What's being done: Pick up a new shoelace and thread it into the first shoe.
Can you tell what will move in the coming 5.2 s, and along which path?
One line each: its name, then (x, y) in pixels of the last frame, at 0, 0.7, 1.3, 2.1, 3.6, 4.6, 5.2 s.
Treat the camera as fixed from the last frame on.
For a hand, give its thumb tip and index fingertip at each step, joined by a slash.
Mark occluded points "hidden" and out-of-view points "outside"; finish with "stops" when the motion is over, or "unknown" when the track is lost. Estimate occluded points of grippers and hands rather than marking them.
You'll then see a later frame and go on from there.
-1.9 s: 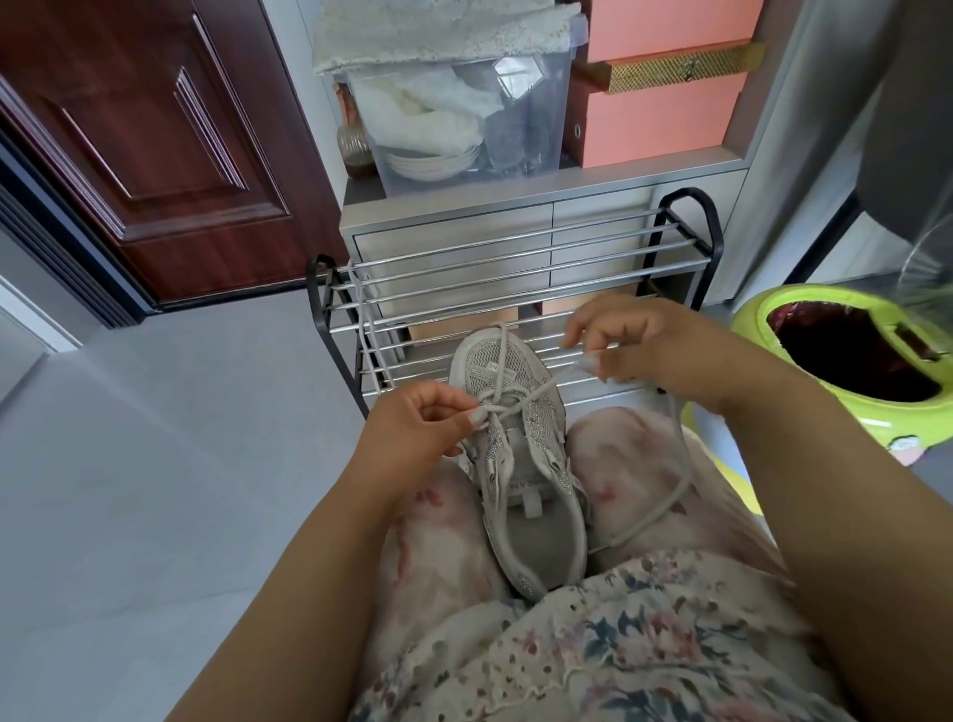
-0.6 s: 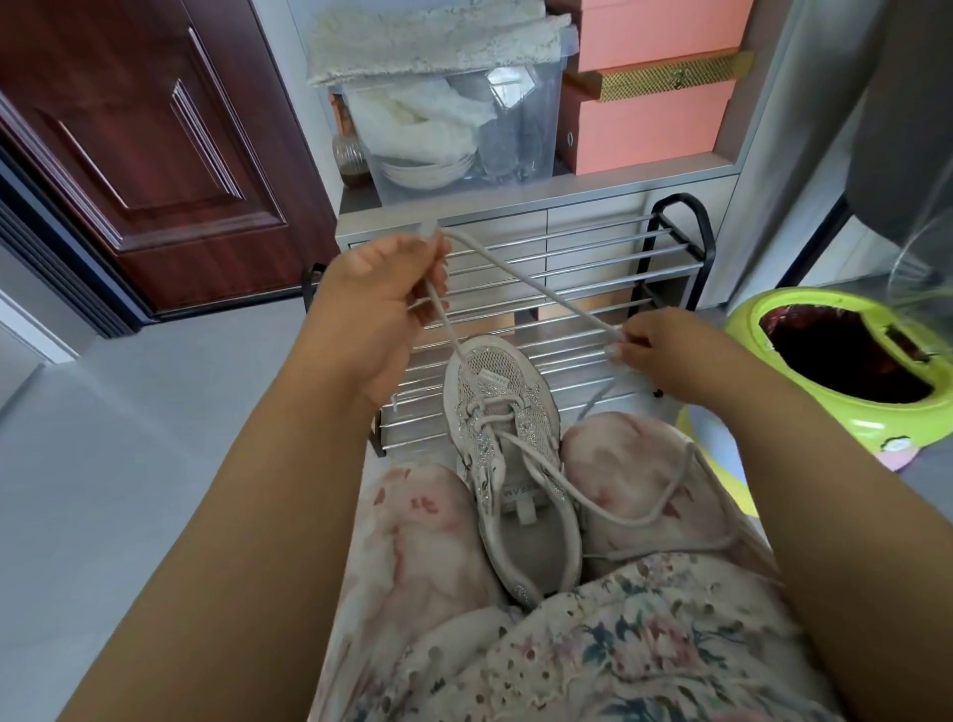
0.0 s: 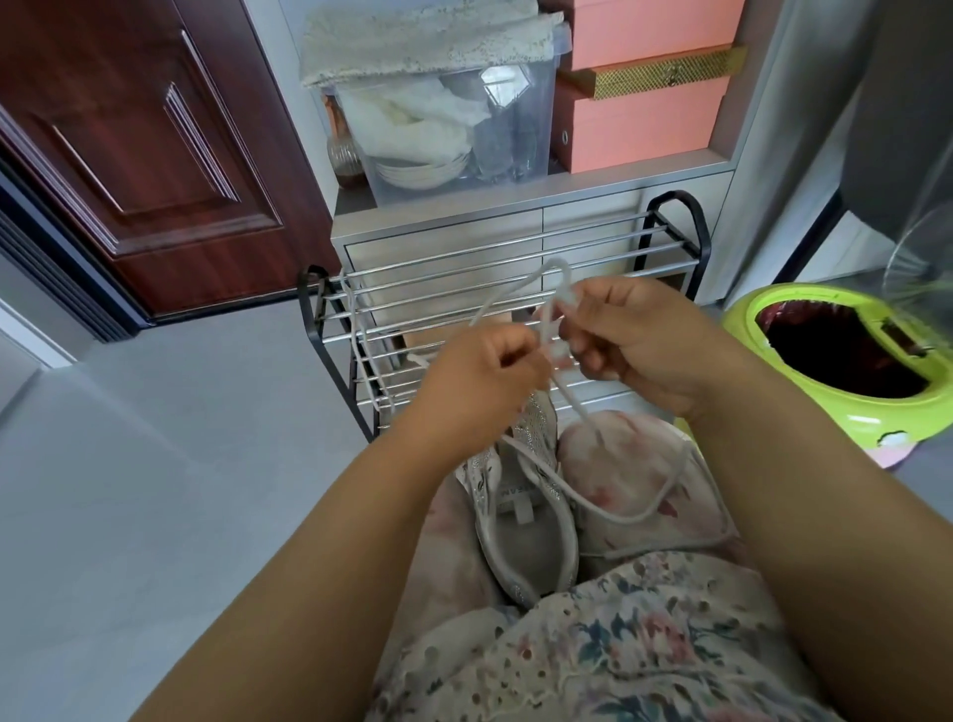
light gray shoelace: (548, 320) (517, 402) (514, 405) (514, 407) (519, 419) (488, 416) (502, 430)
left hand: (557, 347)/(545, 381) (515, 400)/(497, 437) (529, 440)/(533, 423) (520, 441)/(531, 437) (523, 429)/(528, 438) (465, 423)/(450, 441) (414, 458)/(416, 477)
right hand: (555, 297)/(541, 327) (532, 399)/(538, 391) (525, 409)/(544, 405) (516, 424)/(543, 420) (527, 445)/(523, 413) (509, 398)/(523, 375) (544, 306)/(520, 308)

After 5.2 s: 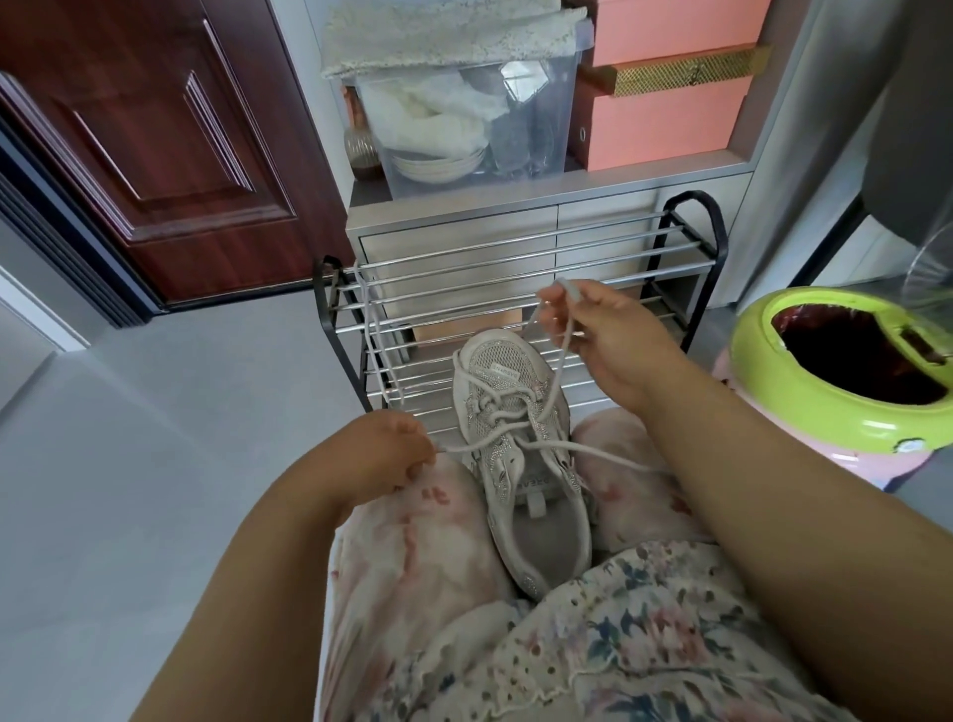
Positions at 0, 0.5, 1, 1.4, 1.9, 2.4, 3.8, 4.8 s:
light gray shoelace: (517, 423) (522, 421) (527, 419) (514, 422) (519, 423) (521, 420) (513, 421) (470, 371)
left hand: (428, 447)/(431, 466) (405, 422)/(399, 447) (487, 420)/(463, 438) (342, 430)/(331, 439) (469, 433)/(446, 446) (517, 426)/(488, 439) (494, 436)/(485, 437) (456, 300)/(466, 279)
right hand: (562, 300)/(539, 302) (594, 233)/(598, 254) (612, 253)/(609, 285) (575, 314)/(580, 342) (568, 317)/(585, 342) (553, 367)/(565, 383) (528, 406)/(549, 411) (469, 439)/(466, 431)

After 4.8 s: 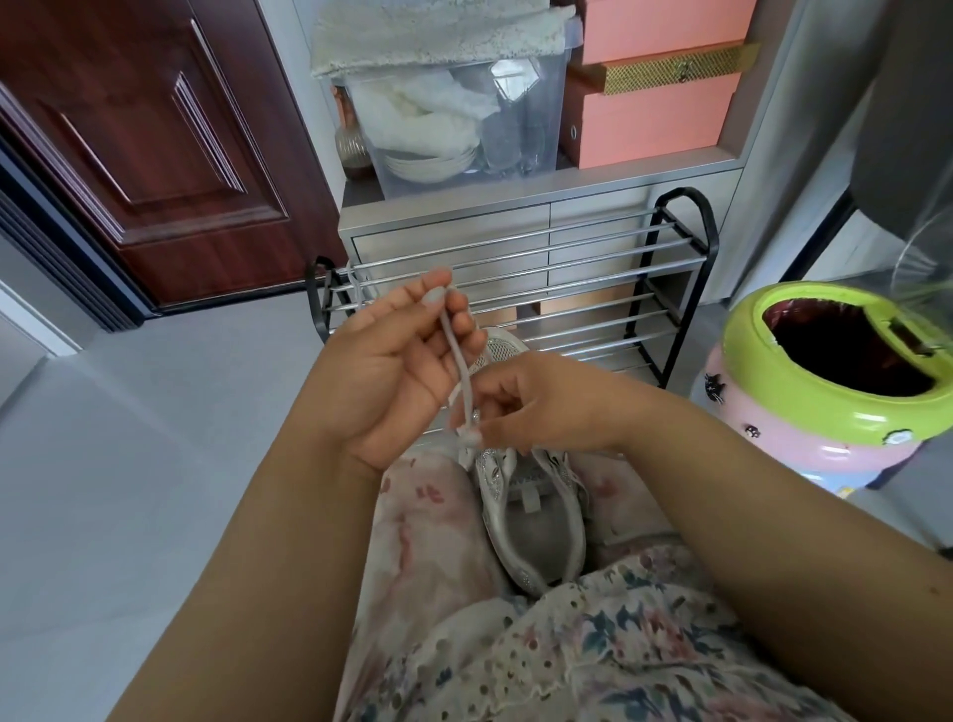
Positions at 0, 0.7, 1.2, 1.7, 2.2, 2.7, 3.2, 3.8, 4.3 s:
light gray sneaker: (524, 470) (524, 470) (514, 472) (503, 469) (505, 474) (516, 467) stops
light gray shoelace: (462, 369) (482, 404) (460, 367) (455, 365) (457, 367) (467, 381) (484, 394) (500, 417) (490, 415)
left hand: (446, 299)/(456, 277) (482, 427)/(479, 444) (453, 442)/(439, 430) (455, 435)/(458, 435) (469, 435)/(465, 434) (483, 433)/(478, 434) (491, 411)/(484, 435) (471, 458)/(478, 438) (471, 463)/(474, 435)
right hand: (462, 437)/(460, 429) (463, 278)/(451, 314) (475, 461)/(514, 448) (484, 470)/(486, 438) (482, 473)/(486, 442) (512, 446)/(481, 433) (496, 452)/(491, 444) (538, 349)/(538, 357) (493, 437)/(514, 437)

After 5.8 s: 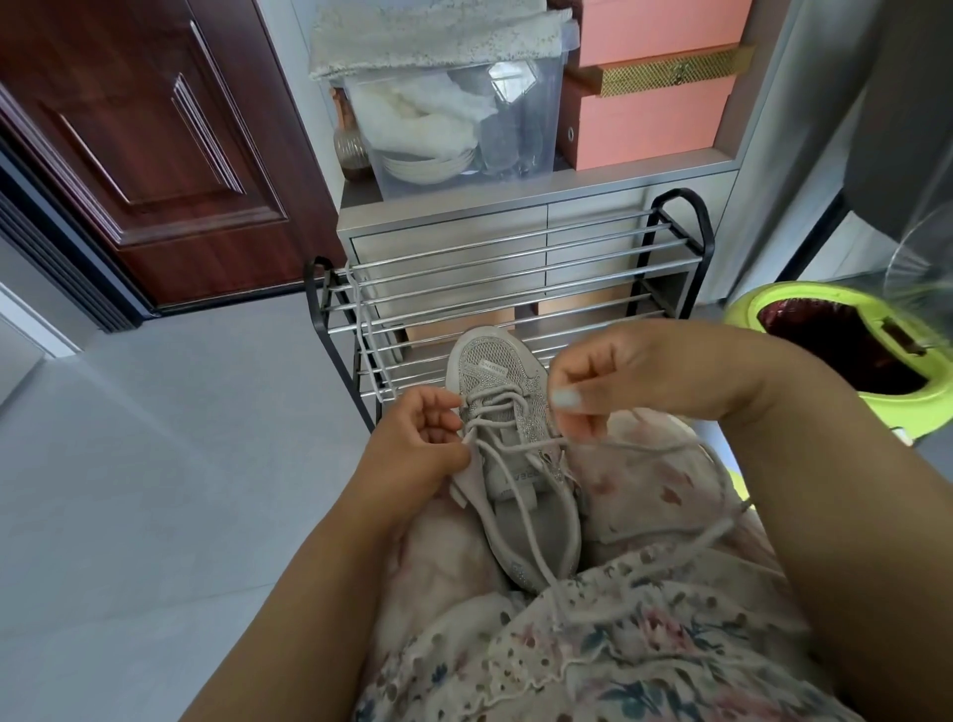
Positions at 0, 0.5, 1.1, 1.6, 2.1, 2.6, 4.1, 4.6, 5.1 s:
light gray shoelace: (514, 436) (514, 399) (524, 354) (523, 357) (526, 389) (517, 400) (510, 398) (506, 395) (515, 401)
left hand: (462, 458)/(466, 405) (477, 441)/(476, 408) (523, 328)/(549, 358) (500, 298)/(526, 326) (516, 398)/(502, 433) (534, 436)/(533, 448) (511, 440)/(522, 437) (516, 432)/(528, 436) (519, 432)/(519, 432)
right hand: (545, 407)/(560, 430) (608, 266)/(623, 311) (560, 298)/(536, 329) (530, 405)/(532, 414) (548, 391)/(556, 366) (542, 419)/(547, 388) (522, 434)/(544, 415) (521, 416)/(523, 408) (502, 445)/(520, 409)

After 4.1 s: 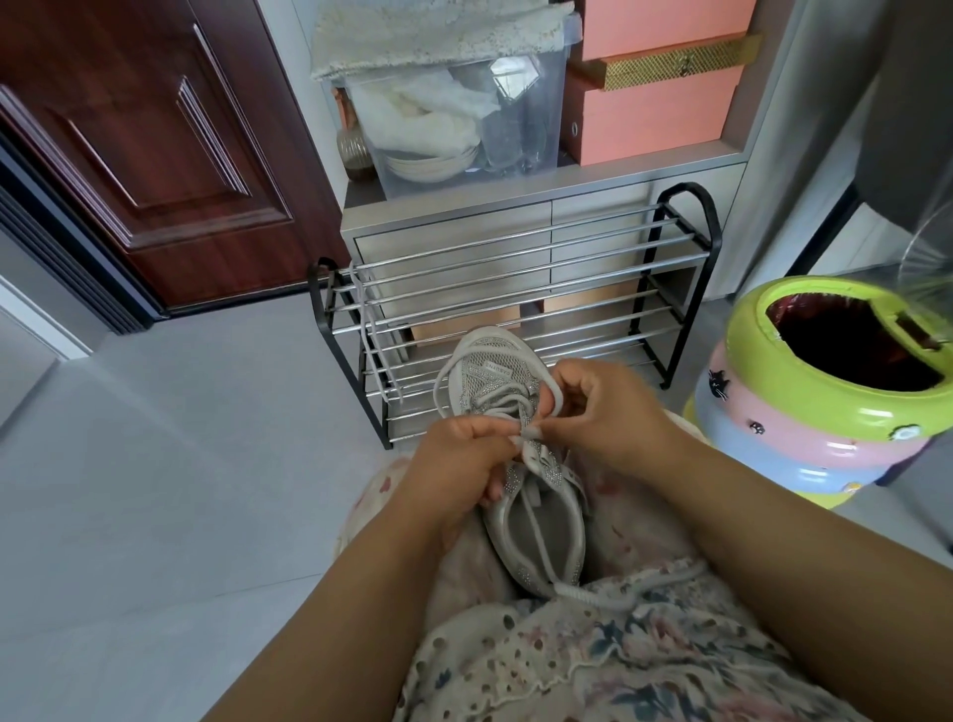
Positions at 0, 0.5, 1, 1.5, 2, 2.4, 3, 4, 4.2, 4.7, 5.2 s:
light gray shoelace: (512, 399) (508, 396) (518, 402) (502, 411) (518, 415) (503, 416) (502, 422) (525, 414) (524, 418) (519, 423) (512, 428)
left hand: (514, 441)/(525, 438) (519, 434)/(531, 437) (522, 433)/(522, 434) (450, 418)/(443, 398) (497, 403)/(508, 430) (423, 400)/(436, 402) (398, 414)/(414, 426) (528, 426)/(516, 445) (539, 445)/(528, 446) (517, 433)/(488, 455) (475, 455)/(469, 443)
right hand: (525, 435)/(547, 417) (524, 417)/(526, 409) (505, 447)/(522, 411) (547, 450)/(529, 404) (548, 455)/(520, 399) (550, 453)/(520, 382) (544, 454)/(519, 379) (548, 451)/(518, 381) (543, 458)/(518, 383) (549, 448)/(518, 391) (563, 430)/(543, 393)

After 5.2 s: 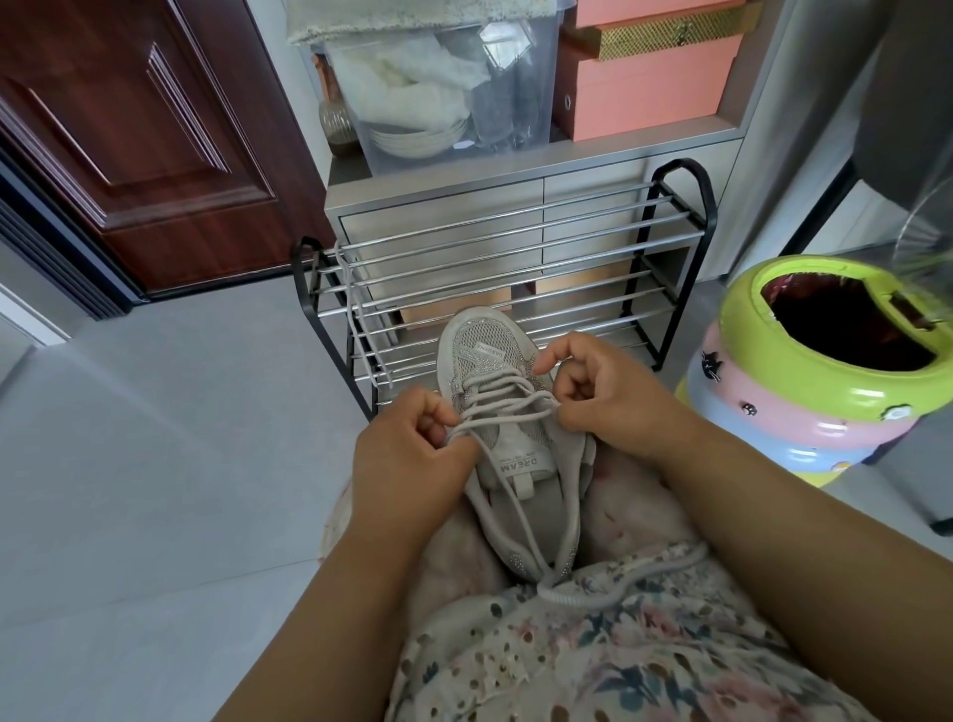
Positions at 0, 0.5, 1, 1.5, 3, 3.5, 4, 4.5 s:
light gray shoelace: (503, 412) (505, 413) (459, 363) (449, 355) (462, 391) (463, 390) (463, 393) (465, 399)
left hand: (466, 440)/(459, 429) (482, 441)/(454, 455) (337, 275)/(354, 315) (372, 267)/(425, 292) (471, 427)/(462, 431) (480, 428)/(470, 436) (494, 439)/(486, 442) (499, 426)/(479, 438)
right hand: (556, 414)/(536, 375) (546, 417)/(535, 395) (532, 424)/(528, 385) (473, 420)/(484, 428) (487, 469)/(485, 435) (484, 466)/(483, 431) (480, 462)/(483, 434) (490, 442)/(490, 437)

